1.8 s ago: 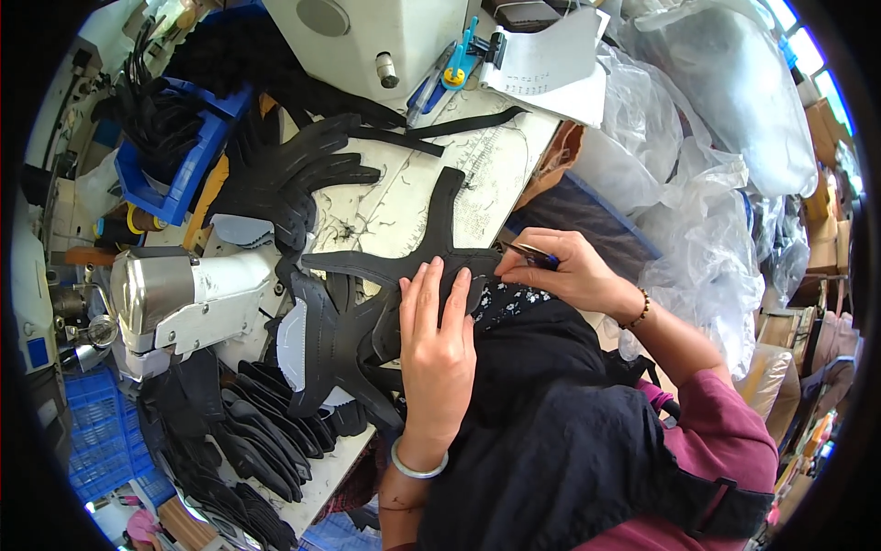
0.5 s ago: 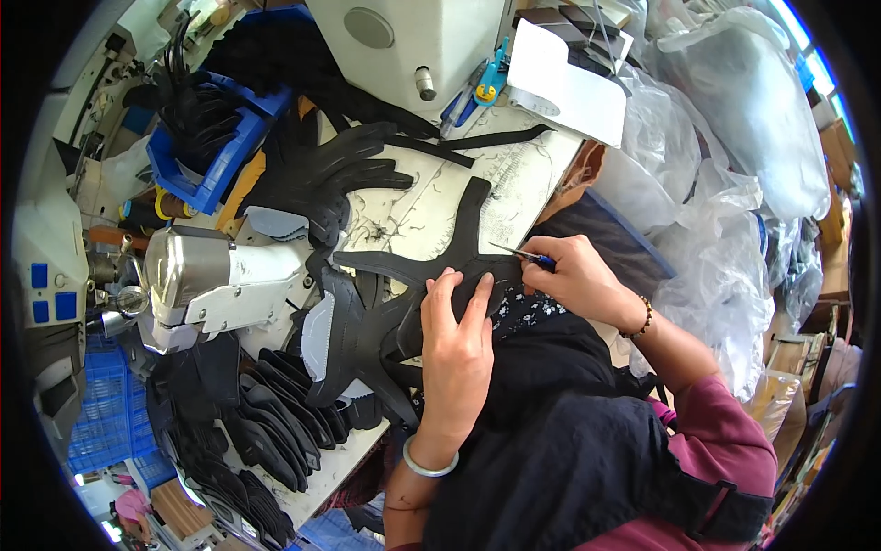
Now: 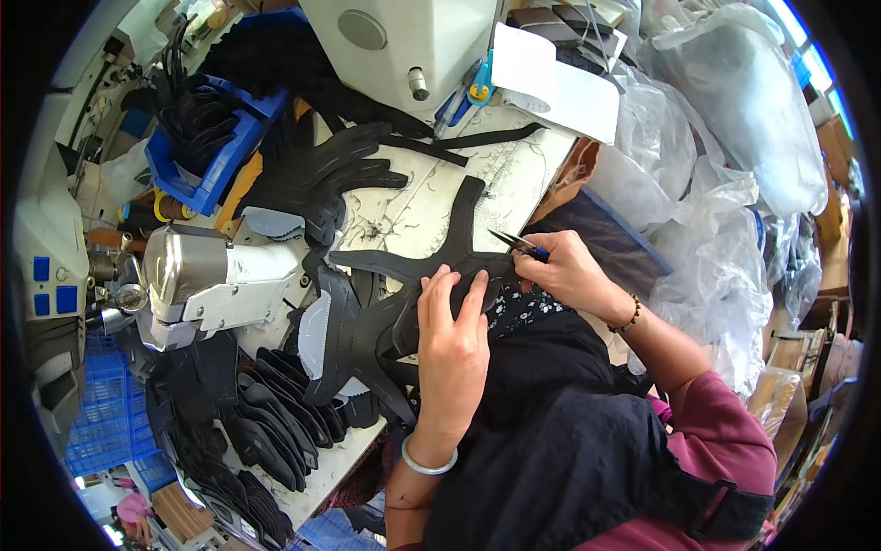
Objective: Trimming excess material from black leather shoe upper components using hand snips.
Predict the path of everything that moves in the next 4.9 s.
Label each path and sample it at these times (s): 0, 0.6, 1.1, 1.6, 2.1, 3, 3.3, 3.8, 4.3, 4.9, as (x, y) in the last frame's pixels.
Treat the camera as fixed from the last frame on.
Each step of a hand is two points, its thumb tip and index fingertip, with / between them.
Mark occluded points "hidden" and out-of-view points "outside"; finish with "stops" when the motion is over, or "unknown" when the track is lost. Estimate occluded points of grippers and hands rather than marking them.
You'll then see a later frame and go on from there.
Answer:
blue-handled thread snips: (523, 247) (549, 236) (577, 209) (526, 166) (477, 131) (381, 107) (442, 166) (461, 248) (561, 153) (485, 219)
black leather shoe upper with grey tab: (449, 269) (450, 270) (395, 274) (395, 289) (384, 337) (355, 340) stops
black leather shoe upper with grey tab: (296, 183) (296, 183) (296, 183) (296, 183) (296, 183) (301, 172) (355, 240) (364, 226) (522, 233) (491, 269)
left hand: (476, 313)/(485, 276) (478, 314)/(487, 278) (397, 320)/(372, 298) (364, 314)/(345, 284) (339, 342)/(322, 323) (306, 345)/(308, 311) (341, 272)/(372, 251) (340, 274)/(328, 248) (530, 282)/(498, 214) (475, 259)/(457, 245)
right hand: (518, 260)/(519, 269) (536, 261)/(537, 267) (550, 229)/(537, 217) (471, 194)/(468, 185) (431, 141)/(434, 140) (360, 164)/(376, 150) (421, 216)/(431, 211) (431, 285)/(436, 277) (526, 182)/(518, 215) (499, 220)/(499, 213)

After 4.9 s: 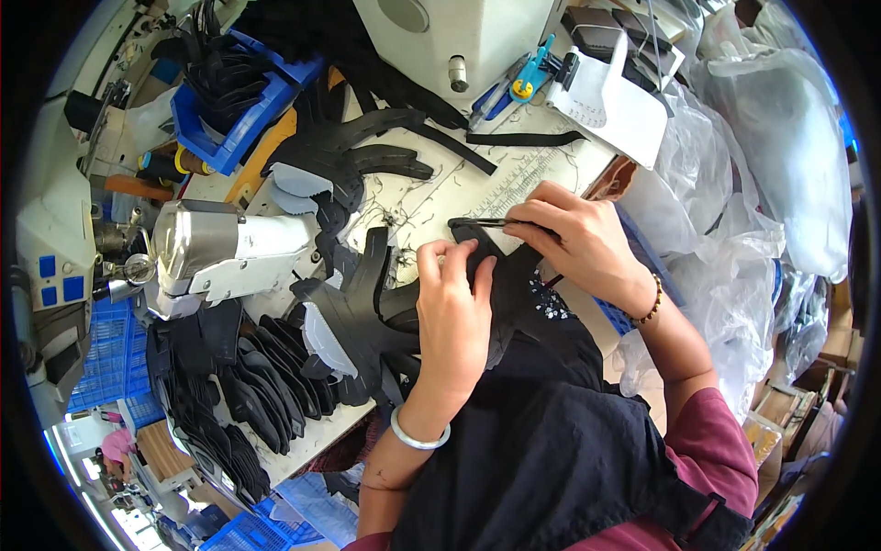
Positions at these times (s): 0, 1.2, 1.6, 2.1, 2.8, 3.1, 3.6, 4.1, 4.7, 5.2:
blue-handled thread snips: (507, 223) (519, 185) (498, 228) (468, 210) (476, 184) (456, 219) (538, 219) (534, 239) (551, 232) (571, 173)
left hand: (490, 261)/(474, 244) (488, 264)/(475, 246) (489, 263)/(474, 247) (487, 266)/(474, 249) (485, 267)/(474, 248) (486, 267)/(477, 247) (493, 279)/(475, 251) (494, 272)/(456, 242) stops
right hand: (521, 228)/(522, 220) (519, 215)/(532, 207) (499, 240)/(511, 227) (474, 229)/(469, 207) (465, 205)/(475, 192) (463, 230)/(471, 211) (533, 235)/(550, 249) (538, 254)/(552, 250) (549, 244)/(568, 240) (575, 183)/(590, 182)

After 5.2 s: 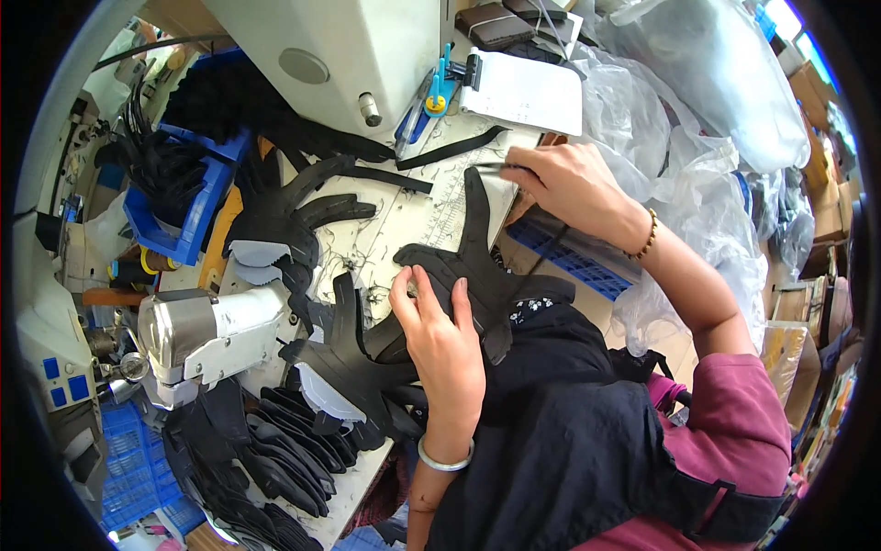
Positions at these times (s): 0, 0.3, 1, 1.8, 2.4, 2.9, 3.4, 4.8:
blue-handled thread snips: (501, 168) (498, 185) (500, 150) (468, 264) (468, 251) (482, 217) (499, 196) (459, 265)
right hand: (508, 175)/(522, 169) (505, 191)/(516, 183) (508, 170)/(515, 164) (488, 260)/(501, 248) (478, 258)/(495, 246) (496, 233)/(510, 224) (507, 207)/(522, 198) (471, 277)/(453, 251)

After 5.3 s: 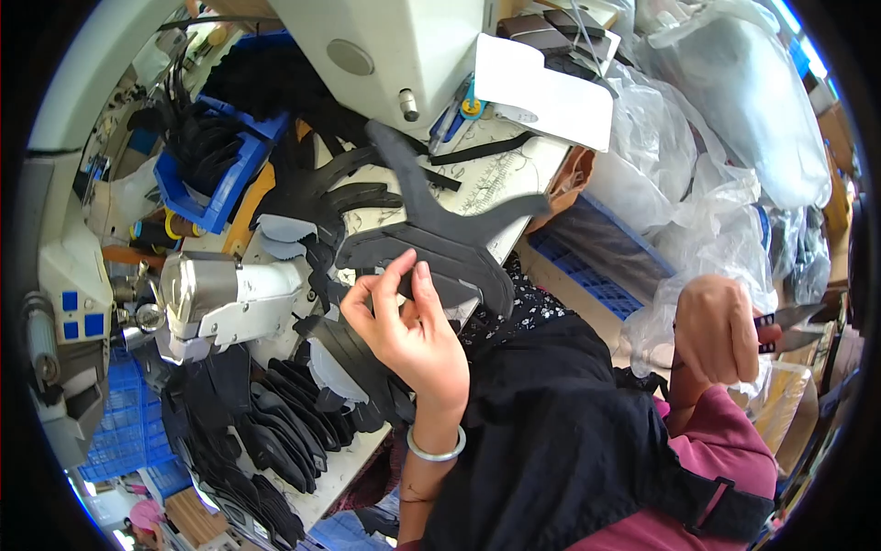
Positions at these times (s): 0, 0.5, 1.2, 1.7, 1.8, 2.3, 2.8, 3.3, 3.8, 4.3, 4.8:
blue-handled thread snips: (778, 331) (501, 261) (499, 213) (489, 233) (490, 220) (555, 170) (497, 199) (550, 172) (530, 175) (560, 156) (505, 178)
left hand: (422, 271)/(410, 253) (457, 275)/(425, 253) (455, 276)/(424, 253) (459, 275)/(437, 252) (458, 276)/(436, 254) (459, 272)/(435, 250) (464, 268)/(440, 248) (470, 267)/(447, 251) (461, 274)/(439, 252) unknown
right hand: (744, 325)/(706, 352) (513, 263)/(512, 252) (506, 220)/(514, 208) (488, 241)/(496, 227) (498, 232)/(503, 219) (554, 183)/(563, 174) (497, 204)/(499, 191) (536, 178)/(547, 162) (517, 195)/(523, 188) (545, 167)/(549, 160) (499, 198)/(509, 177)

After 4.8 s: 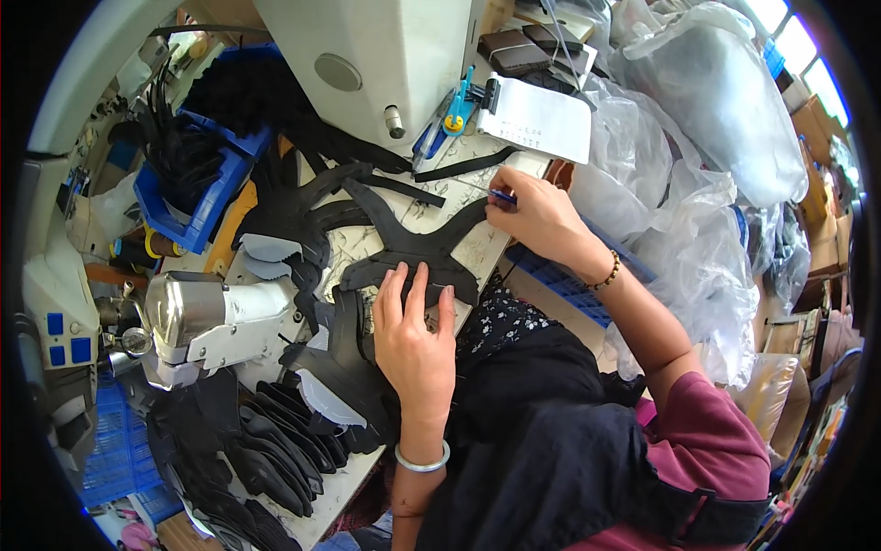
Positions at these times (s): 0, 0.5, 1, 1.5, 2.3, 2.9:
blue-handled thread snips: (496, 194) (466, 262) (450, 268) (535, 207) (548, 196) (523, 194)
right hand: (490, 214)/(499, 193) (484, 277)/(498, 273) (475, 280)/(488, 278) (545, 224)/(547, 214) (562, 213)/(567, 203) (529, 213)/(533, 192)

